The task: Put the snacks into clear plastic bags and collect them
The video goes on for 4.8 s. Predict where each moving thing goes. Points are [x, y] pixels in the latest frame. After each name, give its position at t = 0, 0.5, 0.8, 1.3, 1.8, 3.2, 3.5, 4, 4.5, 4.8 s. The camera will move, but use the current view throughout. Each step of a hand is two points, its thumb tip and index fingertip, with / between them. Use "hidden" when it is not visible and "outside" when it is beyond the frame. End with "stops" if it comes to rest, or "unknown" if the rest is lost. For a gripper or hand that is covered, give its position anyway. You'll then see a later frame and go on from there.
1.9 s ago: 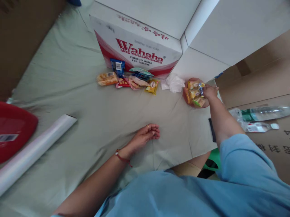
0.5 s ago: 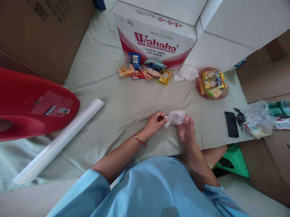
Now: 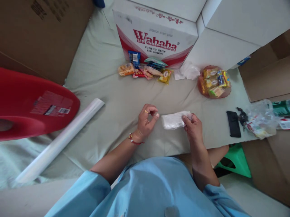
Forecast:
clear plastic sheet: [175, 120] [175, 116] [175, 113] [176, 118] [167, 115] [166, 130] [172, 133] [172, 133] [160, 129] [162, 126]
left hand: [161, 115]/[158, 113] [169, 122]/[168, 124] [162, 111]/[160, 115] [162, 112]/[163, 114] [157, 106]/[160, 109] [130, 131]/[128, 128] [162, 118]/[154, 110] [156, 124]/[155, 127] [133, 124]/[130, 122] [135, 130]/[142, 124]
right hand: [183, 115]/[185, 118] [181, 113]/[180, 112] [182, 115]/[183, 113] [186, 119]/[185, 120] [189, 113]/[187, 111] [202, 131]/[198, 127] [179, 119]/[180, 110] [198, 110]/[196, 111] [179, 113]/[177, 112] [174, 96]/[172, 96]

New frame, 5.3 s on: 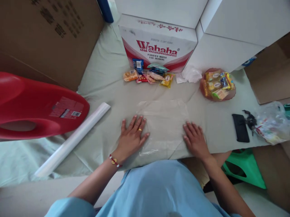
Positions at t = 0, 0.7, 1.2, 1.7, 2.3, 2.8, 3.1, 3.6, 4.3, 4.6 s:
clear plastic sheet: [163, 127] [163, 127] [163, 127] [163, 127] [163, 127] [163, 127] [163, 127] [164, 119] [164, 115] [163, 120]
yellow snack packet: [167, 80] [167, 81] [167, 125] [169, 124] [192, 113] [162, 125] [165, 124] [165, 124] [160, 124] [165, 123]
left hand: [146, 133]/[146, 121] [147, 136]/[147, 121] [147, 135]/[147, 121] [147, 135]/[147, 121] [147, 135]/[147, 121] [143, 135]/[143, 122] [140, 153]/[150, 147] [142, 124]/[141, 126] [139, 127]/[144, 120] [160, 130]/[167, 125]
right hand: [184, 137]/[182, 127] [170, 84]/[170, 80] [177, 122]/[178, 122] [172, 127]/[167, 119] [193, 117]/[194, 112] [168, 129]/[165, 119] [184, 151]/[180, 144] [188, 122]/[184, 122] [164, 125]/[158, 123] [172, 111]/[166, 109]

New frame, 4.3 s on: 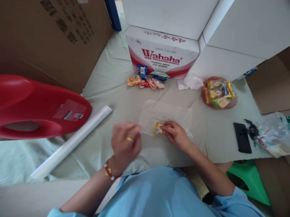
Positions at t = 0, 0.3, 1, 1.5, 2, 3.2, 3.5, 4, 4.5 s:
clear plastic sheet: [165, 121] [163, 125] [156, 124] [158, 130] [169, 130] [156, 127] [162, 127] [163, 130] [166, 129]
yellow snack packet: [160, 129] [165, 129] [163, 130] [161, 130] [168, 131] [156, 127] [162, 126] [163, 129] [167, 128]
left hand: [140, 131]/[145, 125] [160, 136]/[168, 130] [159, 136]/[164, 135] [140, 121]/[138, 120] [168, 134]/[170, 134] [152, 146]/[157, 142] [154, 126]/[153, 118] [163, 134]/[165, 126] [163, 136]/[160, 128]
right hand: [165, 131]/[159, 128] [173, 117]/[168, 114] [167, 131]/[161, 130] [166, 141]/[157, 138] [166, 144]/[161, 142] [158, 128]/[156, 128] [158, 140]/[154, 131] [167, 136]/[165, 136] [165, 139]/[160, 137]

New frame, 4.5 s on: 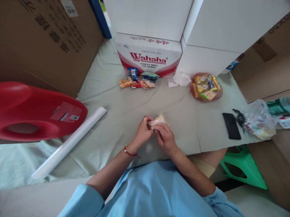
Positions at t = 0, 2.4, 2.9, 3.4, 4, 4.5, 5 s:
clear plastic sheet: [182, 79] [182, 79] [182, 79] [183, 77] [174, 100] [167, 116] [165, 116]
folded white plastic sheet: hidden hidden hidden hidden [177, 102] [169, 118] [177, 86]
left hand: [155, 129]/[152, 122] [167, 132]/[169, 131] [169, 132]/[169, 132] [167, 131]/[168, 129] [161, 114]/[162, 114] [164, 118]/[162, 120] [162, 116]/[160, 119]

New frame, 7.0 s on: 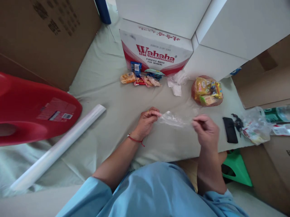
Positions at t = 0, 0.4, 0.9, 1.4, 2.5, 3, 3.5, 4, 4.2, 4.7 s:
clear plastic sheet: [174, 119] [166, 122] [170, 126] [178, 122] [176, 126] [178, 129] [161, 118] [159, 132] [153, 132] [153, 132]
left hand: [161, 117]/[160, 116] [154, 111]/[162, 119] [166, 120]/[161, 124] [171, 124]/[169, 129] [168, 139]/[170, 134] [165, 131]/[164, 131] [144, 125]/[137, 126] [152, 127]/[153, 118] [147, 126]/[147, 115] [147, 127]/[147, 115]
right hand: [189, 123]/[190, 119] [173, 121]/[168, 121] [175, 127]/[170, 128] [173, 133]/[173, 129] [176, 128]/[175, 126] [177, 134]/[175, 133] [185, 130]/[184, 129] [174, 128]/[171, 120] [178, 128]/[176, 120] [120, 78]/[117, 75]

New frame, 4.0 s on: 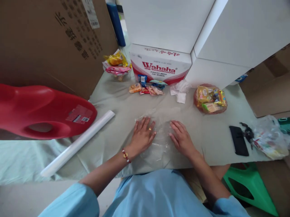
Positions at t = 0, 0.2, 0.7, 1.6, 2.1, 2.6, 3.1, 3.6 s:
clear plastic bowl: [118, 71] [118, 71] [118, 71] [135, 82] [162, 79] [241, 112] [191, 129] [201, 120]
bunch of pink, yellow and blue snack packets: [117, 64] [117, 64] [117, 64] [140, 81] [146, 93] [148, 96] stops
left hand: [153, 132]/[155, 124] [149, 131]/[150, 120] [149, 132]/[149, 120] [147, 130]/[148, 121] [147, 130]/[148, 120] [147, 128]/[148, 119] [147, 129]/[148, 119] [142, 133]/[144, 123]
right hand: [173, 134]/[170, 125] [179, 135]/[178, 127] [128, 88]/[125, 86] [147, 90]/[149, 91] [176, 88]/[180, 88] [238, 133]/[237, 133] [205, 140]/[199, 140] [189, 126]/[185, 122]

